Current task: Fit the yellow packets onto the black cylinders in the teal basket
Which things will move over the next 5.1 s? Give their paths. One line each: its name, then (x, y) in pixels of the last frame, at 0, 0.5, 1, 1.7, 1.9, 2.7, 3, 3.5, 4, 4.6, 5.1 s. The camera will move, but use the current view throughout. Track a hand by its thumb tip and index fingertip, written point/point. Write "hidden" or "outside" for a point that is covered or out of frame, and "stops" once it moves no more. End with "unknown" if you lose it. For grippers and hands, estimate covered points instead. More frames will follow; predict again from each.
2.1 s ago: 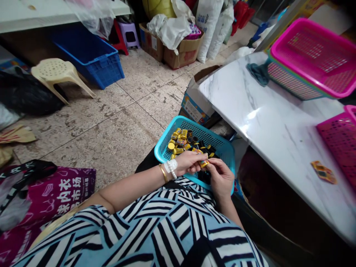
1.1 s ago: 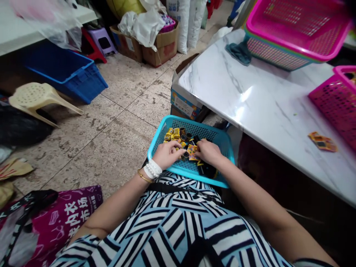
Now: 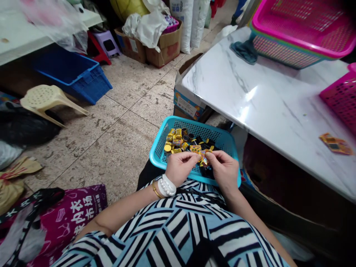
yellow printed packet: (203, 158) (202, 155) (204, 153) (203, 159) (202, 157) (196, 150) (198, 152) stops
black cylinder with yellow cap: hidden hidden hidden hidden hidden hidden hidden (220, 151) (214, 148) (217, 150) (212, 150)
left hand: (201, 156)/(201, 161) (202, 153)/(197, 159) (201, 155)/(201, 153) (198, 154)/(199, 158) (198, 154)/(199, 157) (194, 145)/(191, 150) (197, 149)/(196, 152) (198, 147)/(196, 148) (203, 145)/(200, 147) stops
right hand: (207, 152)/(206, 156) (204, 154)/(201, 156) (204, 156)/(205, 160) (210, 150)/(208, 158) (208, 151)/(206, 158) (207, 148)/(206, 157) (201, 170)/(203, 164) (223, 152)/(220, 145) (217, 147)/(220, 147) (221, 148)/(223, 147) (214, 149)/(220, 148)

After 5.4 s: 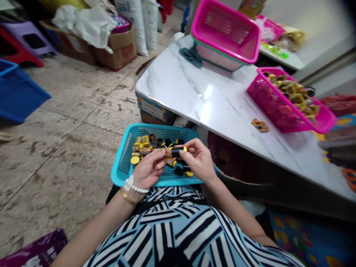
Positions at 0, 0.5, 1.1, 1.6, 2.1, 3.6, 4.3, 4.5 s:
yellow printed packet: (168, 154) (175, 156) (169, 153) (165, 158) (169, 157) (174, 162) (177, 170) (177, 168)
black cylinder with yellow cap: (178, 152) (185, 156) (178, 153) (176, 155) (180, 154) (176, 162) (179, 171) (179, 169)
left hand: (168, 152)/(167, 152) (174, 153)/(172, 154) (169, 150)/(169, 154) (164, 155)/(164, 157) (167, 154)/(168, 159) (173, 161)/(174, 158) (175, 162)/(176, 166) (176, 166)/(174, 172)
right hand: (180, 151)/(186, 150) (187, 160)/(190, 153) (179, 154)/(183, 150) (177, 156)/(182, 152) (179, 159)/(186, 152) (177, 169)/(178, 159) (181, 174)/(181, 168) (183, 171)/(183, 166)

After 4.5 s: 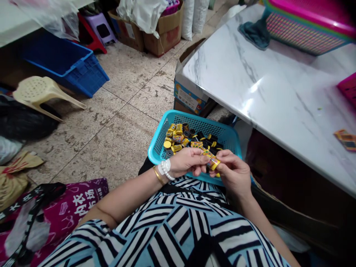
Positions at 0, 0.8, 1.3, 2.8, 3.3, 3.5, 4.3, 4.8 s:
left hand: (212, 159)/(206, 164) (214, 153)/(207, 166) (210, 155)/(204, 167) (202, 150)/(192, 162) (195, 141)/(193, 142) (199, 145)/(197, 148) (197, 146)/(196, 151) (199, 153)/(197, 156)
right hand: (216, 166)/(219, 161) (212, 168)/(213, 164) (207, 170)/(207, 163) (200, 155)/(203, 160) (208, 148)/(209, 145) (206, 152)/(209, 157) (211, 150)/(210, 163) (203, 154)/(203, 156)

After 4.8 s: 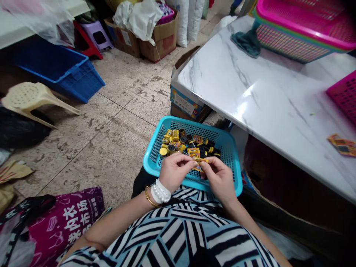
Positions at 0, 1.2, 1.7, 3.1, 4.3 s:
yellow printed packet: (200, 162) (200, 160) (195, 162) (192, 156) (196, 156)
black cylinder with yellow cap: hidden hidden hidden (206, 152) (208, 160)
left hand: (196, 162)/(194, 164) (194, 160)/(194, 160) (196, 162)/(192, 166) (192, 151)/(189, 152) (196, 152)/(194, 155)
right hand: (201, 162)/(201, 165) (204, 162)/(205, 166) (202, 160)/(200, 163) (209, 152)/(203, 149) (205, 161)/(200, 150)

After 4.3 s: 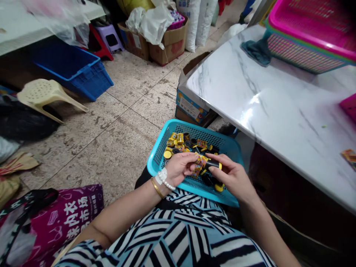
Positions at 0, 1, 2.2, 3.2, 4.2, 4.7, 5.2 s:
yellow printed packet: (201, 162) (195, 167) (210, 166) (209, 175) hidden hidden hidden
black cylinder with yellow cap: (214, 166) (207, 168) (214, 167) (211, 177) hidden hidden hidden
left hand: (202, 158)/(199, 160) (209, 169)/(205, 165) (219, 171)/(220, 164) (211, 164)/(207, 170) (195, 163)/(187, 160) unknown
right hand: (210, 167)/(206, 155) (209, 173)/(208, 157) (217, 176)/(220, 168) (217, 180)/(217, 174) (214, 179)/(215, 161) (204, 161)/(205, 154) (203, 157)/(202, 160)

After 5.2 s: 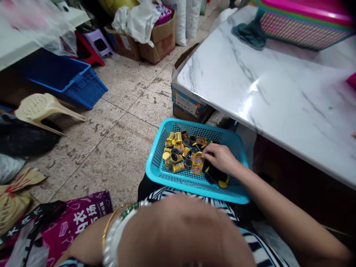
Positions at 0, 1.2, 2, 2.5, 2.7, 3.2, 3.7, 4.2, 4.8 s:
yellow printed packet: (196, 165) (201, 175) (209, 165) (205, 165) (203, 162) (200, 162) (198, 164) (201, 162) (202, 163)
yellow printed packet: (198, 157) (211, 152) hidden hidden hidden hidden hidden hidden hidden
black cylinder with yellow cap: hidden hidden hidden hidden hidden hidden (220, 155) (215, 160) (216, 163)
right hand: (204, 154)/(203, 157) (214, 152)/(209, 154) (215, 158)/(216, 171) (209, 162)/(208, 170) (204, 167)/(205, 173) (209, 140)/(215, 142) (227, 153)/(219, 144) (221, 159)/(212, 154) (220, 158)/(214, 157)

